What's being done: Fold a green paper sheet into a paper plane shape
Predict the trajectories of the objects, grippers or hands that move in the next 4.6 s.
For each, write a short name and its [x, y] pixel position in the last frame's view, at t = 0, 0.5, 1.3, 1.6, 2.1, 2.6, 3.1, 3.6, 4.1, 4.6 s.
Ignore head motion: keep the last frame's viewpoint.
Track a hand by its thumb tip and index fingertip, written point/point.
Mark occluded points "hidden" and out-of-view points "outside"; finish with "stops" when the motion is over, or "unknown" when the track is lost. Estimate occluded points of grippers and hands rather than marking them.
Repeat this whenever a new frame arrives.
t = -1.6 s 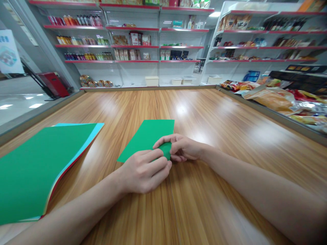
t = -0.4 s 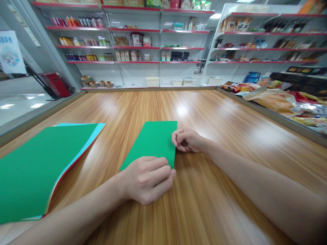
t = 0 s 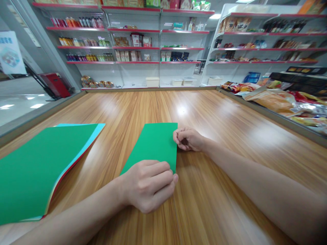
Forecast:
small folded green paper sheet: [154, 145] [156, 148] [157, 149] [156, 149] [153, 144] [154, 138] [146, 133] [153, 133] [159, 137] [156, 149]
left hand: [175, 181]/[169, 188] [175, 186]/[167, 194] [175, 187]/[165, 197] [174, 189]/[164, 198] [173, 184]/[164, 188] [169, 167]/[167, 168] [158, 153]/[157, 158] [160, 154]/[161, 158] [159, 154]/[158, 159] [130, 123]/[129, 129]
right hand: [178, 140]/[178, 143] [182, 134]/[181, 137] [184, 130]/[182, 132] [182, 130]/[181, 131] [176, 129]/[174, 127] [177, 125]/[175, 121] [159, 146]/[159, 148] [172, 137]/[166, 140] [185, 118]/[182, 119] [178, 122]/[178, 132]

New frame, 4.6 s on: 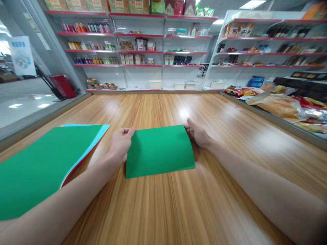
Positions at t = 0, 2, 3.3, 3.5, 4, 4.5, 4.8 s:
small folded green paper sheet: [160, 150] [158, 152] [152, 143] [154, 129] [155, 124] [154, 124] [134, 117]
right hand: [181, 125]/[181, 135] [161, 153]/[152, 139] [164, 145]/[163, 123] [177, 127]/[180, 116] [178, 130]/[175, 123] [175, 130]/[173, 123] [153, 125]/[156, 103]

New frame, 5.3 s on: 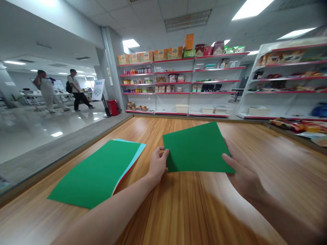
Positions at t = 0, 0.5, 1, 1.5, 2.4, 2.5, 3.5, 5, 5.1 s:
small folded green paper sheet: [196, 149] [197, 151] [210, 156] [210, 157] [210, 158] [210, 158] [213, 158] [210, 165] [212, 161]
left hand: [170, 149]/[168, 151] [187, 152]/[182, 150] [206, 163]/[201, 158] [210, 167]/[195, 146] stops
right hand: [225, 153]/[220, 135] [208, 178]/[215, 150] [216, 174]/[213, 155] [214, 175]/[210, 156] unknown

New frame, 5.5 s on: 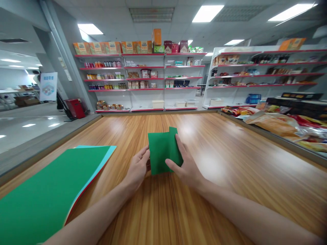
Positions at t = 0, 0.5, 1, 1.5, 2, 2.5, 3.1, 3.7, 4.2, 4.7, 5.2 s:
small folded green paper sheet: [165, 151] [166, 156] [166, 154] [165, 154] [165, 154] [164, 154] [164, 155] [164, 156] [167, 174] [168, 175] [169, 176]
left hand: [154, 150]/[156, 146] [159, 158]/[158, 149] [156, 160]/[151, 142] [157, 159]/[152, 142] [158, 162]/[150, 141] [158, 163]/[150, 141] [157, 163]/[149, 142] [158, 163]/[150, 142] [155, 167]/[160, 163] [157, 182]/[158, 162] [158, 186]/[159, 166]
right hand: [168, 160]/[179, 135] [169, 161]/[167, 142] [167, 165]/[164, 145] [165, 166]/[162, 146] [165, 166]/[163, 146] [165, 167]/[161, 147] [165, 167]/[161, 148] [165, 168]/[161, 148] [165, 169]/[158, 158] [166, 174]/[160, 163] [166, 177]/[160, 164]

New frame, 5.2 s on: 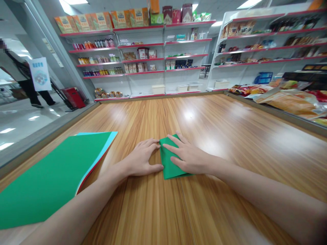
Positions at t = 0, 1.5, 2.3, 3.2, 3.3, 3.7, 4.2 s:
left hand: [163, 168]/[163, 148] [159, 152]/[155, 141] [159, 152]/[155, 140] [159, 151]/[157, 141] stops

